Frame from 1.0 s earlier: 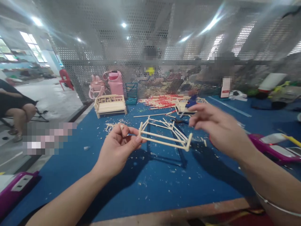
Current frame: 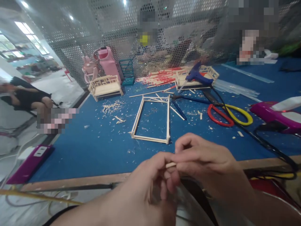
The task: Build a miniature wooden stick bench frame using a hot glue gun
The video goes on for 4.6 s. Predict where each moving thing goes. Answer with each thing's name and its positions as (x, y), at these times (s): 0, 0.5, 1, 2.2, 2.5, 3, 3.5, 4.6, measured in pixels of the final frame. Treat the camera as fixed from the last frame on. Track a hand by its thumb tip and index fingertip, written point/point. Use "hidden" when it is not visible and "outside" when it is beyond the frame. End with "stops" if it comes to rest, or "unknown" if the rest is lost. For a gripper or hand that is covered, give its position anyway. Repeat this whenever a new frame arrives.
rectangular wooden stick frame: (152, 119) (152, 119) (150, 117) (142, 118) (142, 117) (141, 115) (145, 118) (146, 118)
short wooden stick piece: (171, 165) (154, 125) hidden (163, 136) (163, 136) hidden hidden hidden
left hand: (169, 204)/(180, 181) (152, 124)/(152, 126) (157, 139)/(156, 143) (156, 134)/(157, 142) (157, 135)/(158, 140) (132, 138)/(131, 125) (134, 137)/(136, 131) (136, 137)/(137, 135)
right hand: (177, 164)/(170, 166) (177, 105)/(170, 107) (170, 132)/(162, 135) (164, 140)/(163, 138) (163, 140)/(162, 138) (163, 134)/(162, 132) (150, 127)/(152, 130) (147, 137)/(148, 140)

